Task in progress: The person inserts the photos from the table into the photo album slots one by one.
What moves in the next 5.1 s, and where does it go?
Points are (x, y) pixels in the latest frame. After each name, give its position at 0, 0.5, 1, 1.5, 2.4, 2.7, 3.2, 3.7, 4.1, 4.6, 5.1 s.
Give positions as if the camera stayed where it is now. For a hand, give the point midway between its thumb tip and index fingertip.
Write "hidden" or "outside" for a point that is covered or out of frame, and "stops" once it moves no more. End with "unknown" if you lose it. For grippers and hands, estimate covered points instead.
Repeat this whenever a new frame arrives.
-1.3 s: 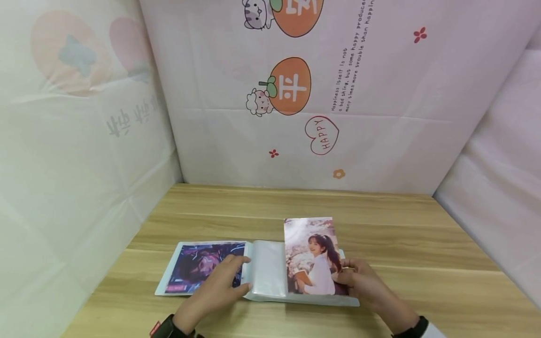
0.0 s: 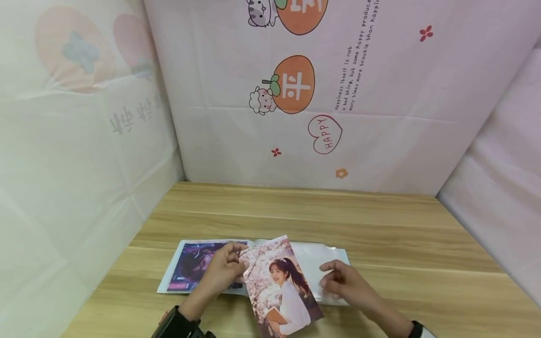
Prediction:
cherry blossom portrait photo: (280, 287) (278, 288) (275, 284) (235, 252) (221, 245) (227, 249) (229, 253) (229, 255) (230, 255) (236, 258) (243, 261)
left hand: (254, 255) (251, 256) (247, 254) (207, 246) (195, 243) (199, 243) (199, 251) (201, 250) (201, 250) (206, 255) (213, 255)
right hand: (326, 278) (345, 278) (345, 281) stops

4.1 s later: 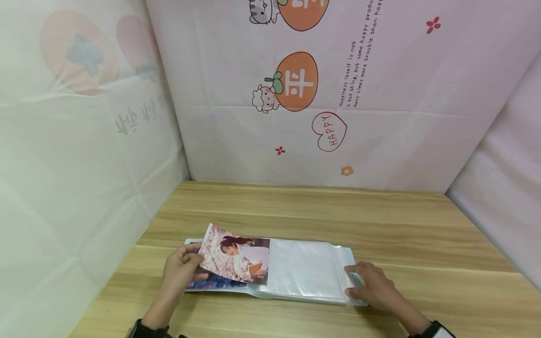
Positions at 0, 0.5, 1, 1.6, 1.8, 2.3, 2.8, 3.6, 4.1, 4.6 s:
cherry blossom portrait photo: (236, 255) (242, 259) (249, 261) (257, 262) (260, 263) (266, 264) (273, 265) (285, 266) (293, 264) (296, 265)
left hand: (207, 250) (211, 256) (218, 256) (226, 255) (229, 256) (236, 259) (243, 262) (255, 267) (260, 270) (267, 273)

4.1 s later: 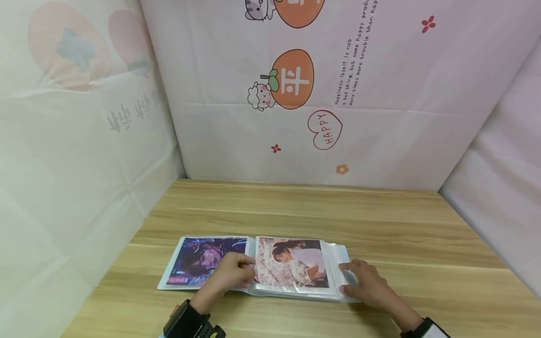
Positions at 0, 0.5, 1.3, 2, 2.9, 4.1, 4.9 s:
left hand: (260, 269) (267, 272) (249, 257) (209, 233) (196, 246) (191, 237) (178, 248)

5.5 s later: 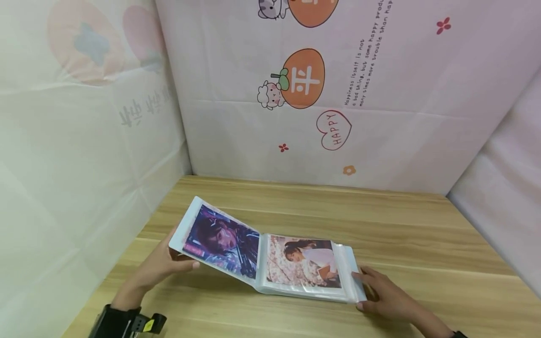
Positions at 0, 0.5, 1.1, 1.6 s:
light blue photo album: (267, 263) (268, 261) (287, 262) (305, 260)
left hand: (198, 239) (216, 237) (263, 248) (280, 270)

